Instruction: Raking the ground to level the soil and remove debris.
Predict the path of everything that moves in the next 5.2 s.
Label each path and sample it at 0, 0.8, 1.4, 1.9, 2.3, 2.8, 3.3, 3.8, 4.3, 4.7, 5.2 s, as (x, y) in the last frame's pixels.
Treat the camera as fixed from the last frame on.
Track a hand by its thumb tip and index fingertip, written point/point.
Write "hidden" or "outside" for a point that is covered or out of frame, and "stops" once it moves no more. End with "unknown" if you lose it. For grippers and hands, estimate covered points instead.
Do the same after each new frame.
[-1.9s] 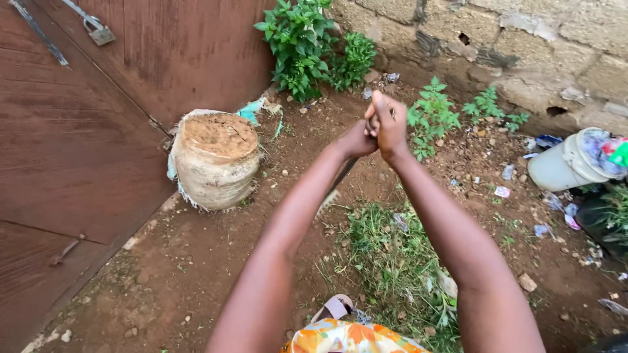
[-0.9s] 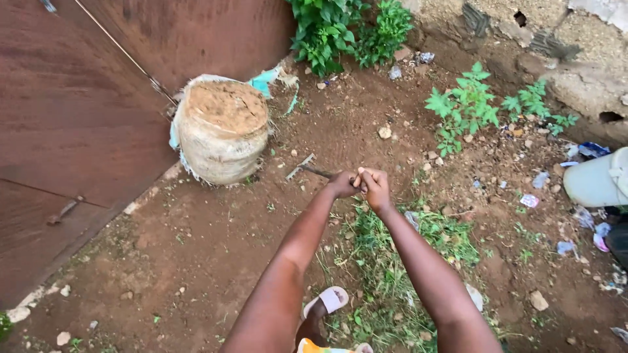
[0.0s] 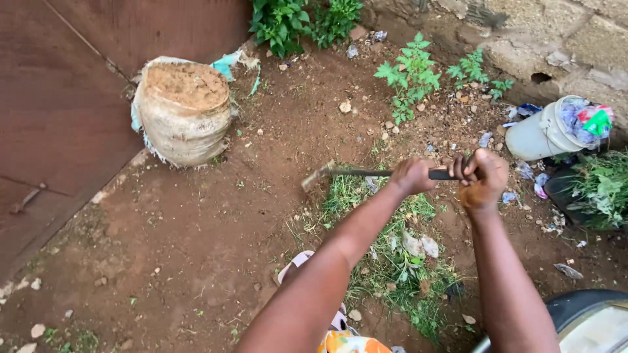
metal rake with dark handle: (383, 174) (324, 132) (344, 169) (405, 204) (408, 179) (351, 125) (368, 134) (341, 104) (359, 129) (339, 104) (334, 99)
left hand: (434, 172)/(428, 181) (355, 158)/(352, 156) (380, 192)/(375, 192) (459, 222)/(444, 228) (467, 187)/(445, 188) (384, 136)/(375, 140) (379, 142)/(376, 139) (363, 131)/(356, 134) (370, 143)/(367, 137) (356, 131)/(353, 130) (357, 112)/(357, 115)
right hand: (484, 151)/(471, 172) (353, 141)/(347, 145) (378, 169)/(376, 183) (500, 210)/(490, 228) (514, 186)/(495, 208) (377, 125)/(375, 145) (381, 107)/(376, 125) (357, 111)/(353, 129) (366, 97)/(363, 118) (359, 112)/(354, 131) (351, 110)/(356, 108)

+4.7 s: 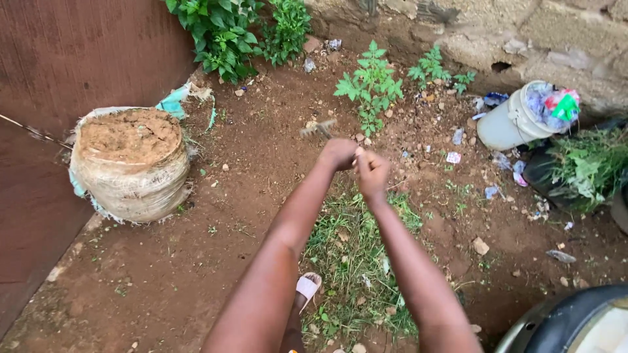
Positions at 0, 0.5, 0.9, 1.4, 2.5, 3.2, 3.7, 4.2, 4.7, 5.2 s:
metal rake with dark handle: (332, 140) (322, 132) (331, 143) (366, 151) (283, 123) (340, 176) (339, 162) (323, 178) (322, 169) (340, 188)
left hand: (353, 160)/(349, 160) (348, 140)/(348, 142) (359, 165)/(354, 169) (393, 140)/(389, 143) (309, 126)/(313, 132) (383, 190)/(377, 189) (377, 170)/(372, 173) (363, 190)/(355, 186) (364, 177)/(354, 179) (397, 190)/(390, 185)
right hand: (360, 150)/(358, 169) (344, 142)/(348, 138) (362, 153)/(351, 167) (409, 106)/(405, 131) (307, 128)/(311, 132) (385, 189)/(388, 191) (400, 170)/(404, 175) (366, 182)/(369, 186) (367, 174)/(374, 179) (383, 181)/(397, 176)

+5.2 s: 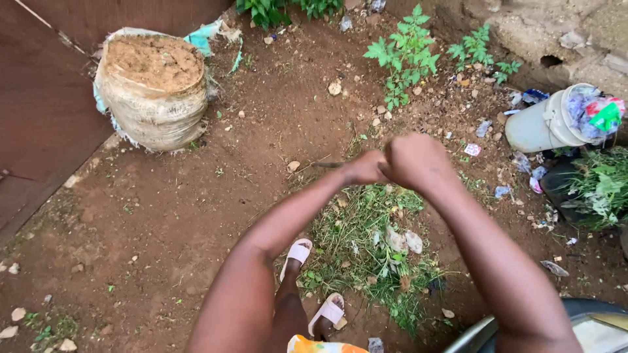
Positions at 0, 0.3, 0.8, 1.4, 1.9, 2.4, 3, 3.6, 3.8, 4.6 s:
metal rake with dark handle: (339, 166) (355, 126) (347, 109) (343, 108) (342, 110) (336, 111) (345, 176) (344, 169) (346, 179) (281, 195)
left hand: (397, 181)/(392, 175) (370, 127)/(366, 131) (359, 114)/(358, 112) (361, 112)/(360, 107) (359, 113)/(358, 111) (355, 114)/(355, 108) (364, 177)/(363, 164) (358, 154)/(358, 143) (389, 121)/(389, 114) (331, 134)/(323, 123)
right hand: (382, 169)/(399, 167) (363, 95)/(363, 115) (351, 76)/(355, 97) (346, 71)/(350, 97) (344, 72)/(347, 99) (338, 76)/(341, 100) (342, 180)/(356, 187) (339, 151)/(349, 171) (387, 130)/(402, 156) (298, 113)/(322, 139)

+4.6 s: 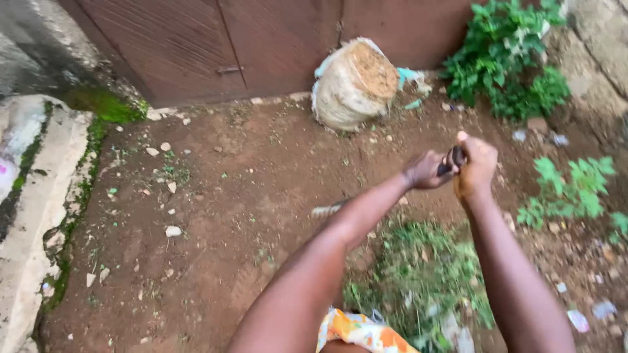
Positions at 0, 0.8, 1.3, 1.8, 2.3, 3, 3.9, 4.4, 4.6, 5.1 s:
metal rake with dark handle: (397, 183) (294, 132) (288, 128) hidden hidden (244, 153) (193, 162) (188, 160) (183, 167) (167, 188)
left hand: (456, 174)/(455, 165) (321, 135)/(322, 133) (309, 145)/(309, 137) (293, 148)/(293, 139) (284, 152)/(285, 147) (268, 174)/(267, 177) (231, 163)/(230, 162) (218, 169)/(221, 170) (212, 168)/(216, 166) (201, 159)/(199, 145)
right hand: (462, 136)/(464, 160) (305, 121)/(309, 135) (294, 109)/(291, 129) (266, 113)/(268, 133) (244, 123)/(250, 140) (238, 150)/(241, 165) (202, 138)/(207, 157) (184, 157)/(195, 169) (177, 159)/(190, 171) (152, 133)/(168, 149)

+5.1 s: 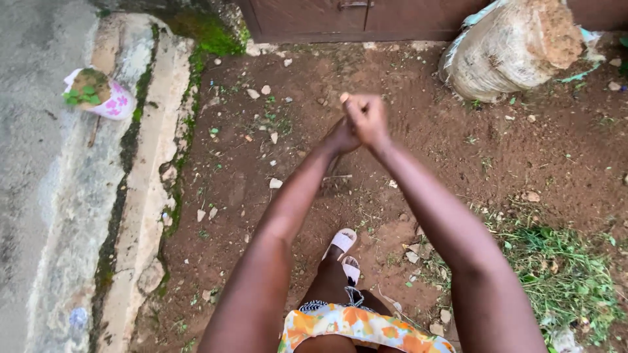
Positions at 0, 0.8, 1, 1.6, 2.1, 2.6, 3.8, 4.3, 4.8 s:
metal rake with dark handle: (339, 160) (276, 111) (269, 110) (263, 121) (248, 119) (233, 117) (275, 131) (281, 134) (286, 136)
left hand: (375, 129)/(372, 112) (301, 121)/(302, 117) (294, 122)/(290, 119) (277, 81)/(277, 88) (278, 59)/(278, 60) (268, 109)/(267, 107) (298, 95)/(298, 87) (307, 119)/(309, 122) (309, 108)/(309, 108)
right hand: (345, 97)/(353, 117) (272, 112)/(277, 123) (261, 99)/(275, 109) (240, 70)/(253, 90) (240, 30)/(253, 54) (229, 99)/(239, 109) (252, 61)/(270, 88) (281, 107)/(291, 118) (279, 80)/(287, 100)

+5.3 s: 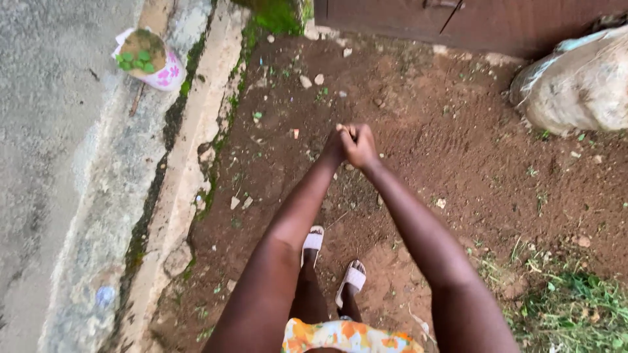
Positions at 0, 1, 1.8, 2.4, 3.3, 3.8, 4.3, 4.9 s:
metal rake with dark handle: hidden hidden (342, 140) (274, 64) hidden hidden hidden hidden
left hand: (359, 142)/(356, 141) (355, 131)/(352, 138) (364, 115)/(360, 107) (301, 81)/(299, 80) (300, 109)/(308, 110) (310, 170)/(310, 159) (294, 156)/(295, 158) (263, 154)/(267, 149)
right hand: (341, 129)/(349, 138) (337, 124)/(346, 127) (337, 81)/(343, 100) (279, 77)/(284, 82) (269, 100)/(280, 114) (268, 153)/(285, 167) (245, 171)/(257, 174) (232, 152)/(244, 162)

